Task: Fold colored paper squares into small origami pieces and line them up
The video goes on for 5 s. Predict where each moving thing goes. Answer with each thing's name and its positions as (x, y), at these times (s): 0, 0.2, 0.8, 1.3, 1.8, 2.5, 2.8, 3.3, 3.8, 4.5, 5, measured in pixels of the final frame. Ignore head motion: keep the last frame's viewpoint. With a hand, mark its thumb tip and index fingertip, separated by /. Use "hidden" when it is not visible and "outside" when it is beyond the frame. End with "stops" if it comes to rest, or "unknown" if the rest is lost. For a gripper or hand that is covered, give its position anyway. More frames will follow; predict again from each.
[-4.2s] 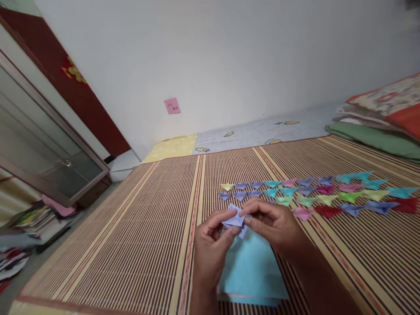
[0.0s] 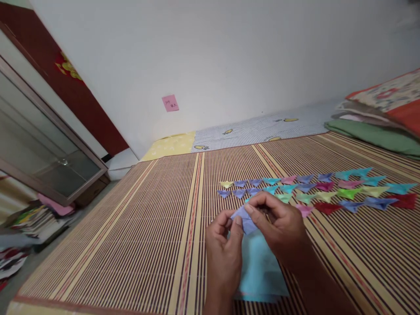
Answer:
lavender folded origami paper: (245, 220) (244, 227) (234, 222) (231, 222) (233, 222) (240, 227) (239, 223) (243, 231) (230, 224) (227, 221) (236, 233)
left hand: (242, 213)/(248, 217) (239, 213)/(245, 225) (233, 215)/(232, 224) (229, 216)/(230, 223) (230, 213)/(236, 223) (236, 218)/(242, 228) (235, 214)/(240, 226) (240, 216)/(239, 231) (226, 213)/(227, 223) (219, 210)/(221, 219) (248, 218)/(254, 227)
right hand: (247, 206)/(248, 214) (243, 210)/(245, 218) (239, 215)/(243, 224) (239, 219)/(243, 229) (236, 213)/(234, 215) (239, 214)/(240, 219) (242, 209)/(246, 219) (240, 214)/(246, 220) (235, 222)/(243, 231) (239, 227)/(243, 232) (244, 219)/(244, 225)

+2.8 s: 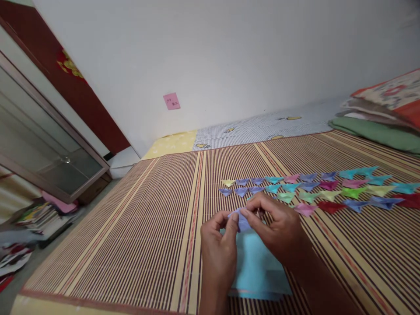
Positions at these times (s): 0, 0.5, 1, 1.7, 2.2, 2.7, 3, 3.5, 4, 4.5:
lavender folded origami paper: (241, 221) (245, 229) (232, 222) (230, 219) (239, 231) (246, 229) (236, 223) (224, 221) (222, 222) (218, 222)
left hand: (238, 212)/(242, 224) (243, 215)/(242, 229) (228, 211)/(230, 222) (222, 208)/(223, 217) (251, 216)/(257, 225) (244, 219)/(256, 227) (236, 213)/(244, 218) (224, 211)/(225, 216) (221, 211)/(224, 211) (219, 210)/(222, 209)
right hand: (244, 208)/(249, 217) (242, 212)/(248, 218) (237, 220)/(246, 229) (242, 225)/(246, 230) (247, 217)/(247, 223) (244, 215)/(243, 222) (244, 209)/(233, 207) (234, 216)/(223, 217) (231, 218)/(223, 225) (225, 222)/(217, 227)

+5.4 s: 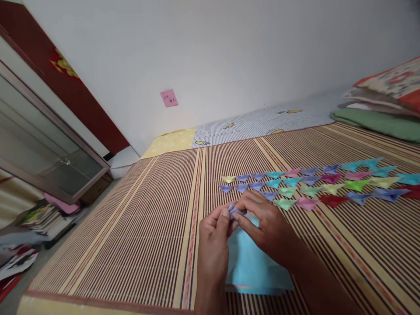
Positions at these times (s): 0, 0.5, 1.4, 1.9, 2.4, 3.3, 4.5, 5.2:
lavender folded origami paper: (233, 211) (236, 213) (240, 212) (240, 216) (227, 212) (224, 210) (230, 210) (226, 210)
left hand: (228, 206)/(238, 202) (237, 208)/(245, 205) (246, 211)/(246, 217) (247, 214)/(248, 229) (231, 208)/(235, 224) (224, 207)/(227, 221) (230, 207)/(237, 220) (228, 208)/(228, 220)
right hand: (236, 211)/(239, 220) (237, 209)/(241, 216) (244, 202)/(247, 213) (239, 206)/(245, 218) (238, 210)/(245, 222) (243, 202)/(239, 218) (239, 209)/(244, 218) (243, 211)/(240, 216)

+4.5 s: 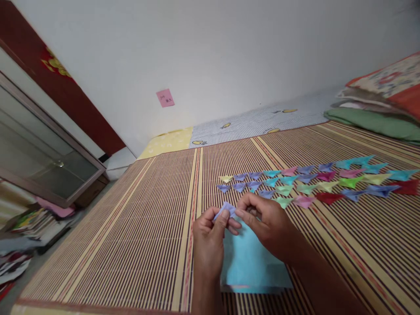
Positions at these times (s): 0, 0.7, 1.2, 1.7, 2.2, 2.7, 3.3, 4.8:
lavender folded origami paper: (228, 210) (224, 210) (228, 214) (240, 212) (240, 223) (235, 222) (231, 217) (224, 213)
left hand: (228, 207)/(235, 220) (226, 208)/(226, 221) (238, 211)/(237, 225) (235, 208)/(241, 220) (230, 210)/(234, 227) (235, 209)/(234, 227) (238, 214)/(230, 213) (225, 210)/(223, 199)
right hand: (237, 209)/(242, 218) (240, 211)/(238, 216) (233, 211)/(233, 215) (239, 199)/(244, 212) (236, 207)/(247, 226) (234, 207)/(242, 226) (232, 204)/(235, 212) (234, 212)/(227, 212)

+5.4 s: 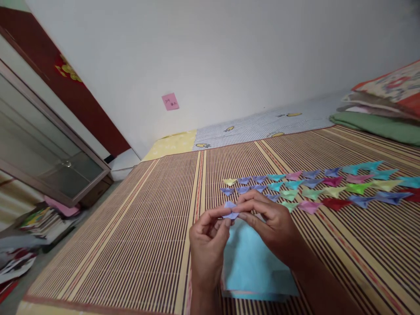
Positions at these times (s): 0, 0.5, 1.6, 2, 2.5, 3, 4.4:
lavender folded origami paper: (230, 211) (230, 211) (231, 221) (233, 221) (236, 227) (227, 227) (231, 218)
left hand: (232, 218)/(230, 211) (227, 213)/(227, 210) (226, 211)/(226, 212) (230, 213)/(229, 212) (236, 217)/(234, 218) (228, 217)/(225, 219) (235, 219)/(234, 217)
right hand: (239, 211)/(233, 214) (236, 213)/(237, 219) (235, 212)/(235, 220) (235, 211)/(236, 217) (236, 215)/(237, 221) (234, 227)/(227, 228) (239, 219)/(240, 226)

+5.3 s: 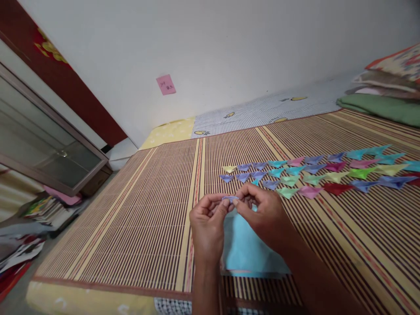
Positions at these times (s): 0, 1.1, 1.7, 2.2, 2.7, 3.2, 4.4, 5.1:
lavender folded origami paper: (230, 199) (229, 200) (232, 207) (230, 194) (227, 195) (221, 202) (219, 204) (222, 199)
left hand: (231, 198)/(228, 198) (233, 201)/(225, 198) (237, 204)/(234, 209) (236, 201)/(233, 196) (228, 196)/(226, 190) (223, 203)/(219, 186) (215, 194)/(223, 205) (222, 193)/(229, 199)
right hand: (235, 199)/(236, 206) (234, 198)/(236, 203) (234, 200)/(234, 206) (237, 195)/(238, 195) (230, 199)/(228, 198) (229, 200)/(221, 202) (228, 203)/(219, 201) (228, 201)/(227, 207)

